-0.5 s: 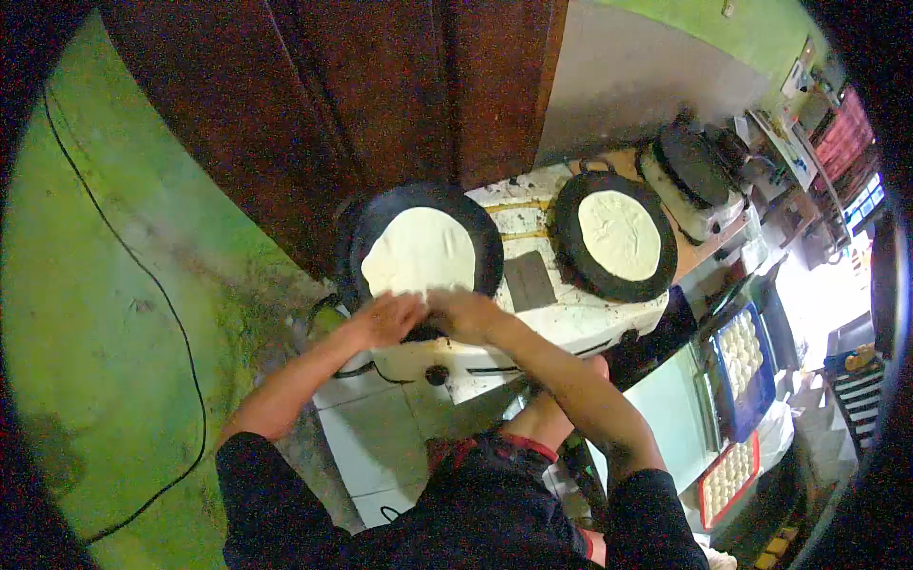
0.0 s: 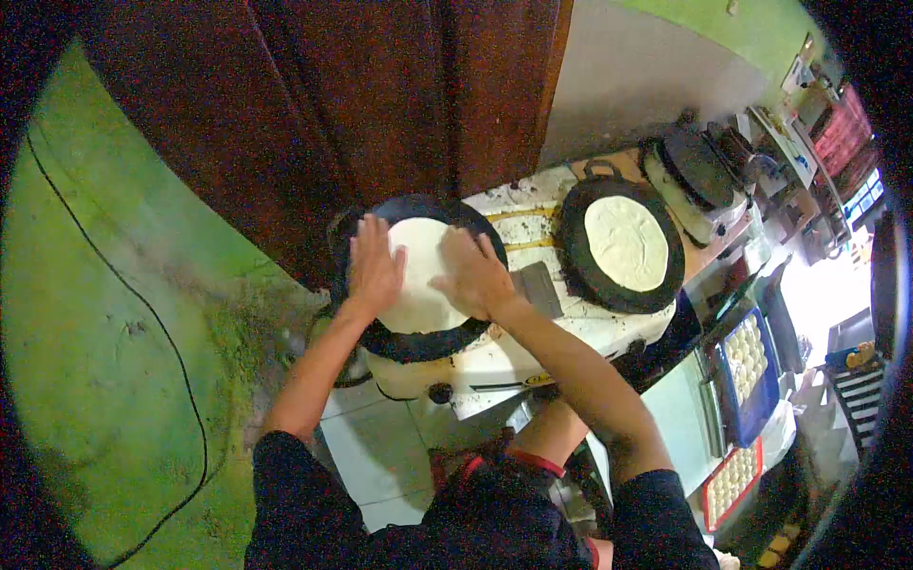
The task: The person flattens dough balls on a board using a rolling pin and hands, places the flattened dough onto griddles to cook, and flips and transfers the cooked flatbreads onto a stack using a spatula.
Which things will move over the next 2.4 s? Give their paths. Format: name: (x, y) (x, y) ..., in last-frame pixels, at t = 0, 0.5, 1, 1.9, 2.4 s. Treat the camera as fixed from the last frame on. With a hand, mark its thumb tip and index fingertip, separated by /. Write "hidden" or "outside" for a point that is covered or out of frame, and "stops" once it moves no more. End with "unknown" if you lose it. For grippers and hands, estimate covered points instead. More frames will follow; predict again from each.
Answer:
flattened round dough sheet: (418, 275) (423, 276) (418, 275) (467, 291) (467, 291)
white dough ball: hidden hidden hidden (782, 379) (767, 360)
left hand: (403, 250)/(378, 221) (389, 309)/(376, 271) (383, 316)/(389, 297) (708, 357)/(694, 348) (675, 418)/(696, 381)
right hand: (433, 282)/(448, 242) (441, 363)/(457, 338) (601, 390)/(593, 380) (761, 446)/(760, 443) (761, 348)/(763, 357)

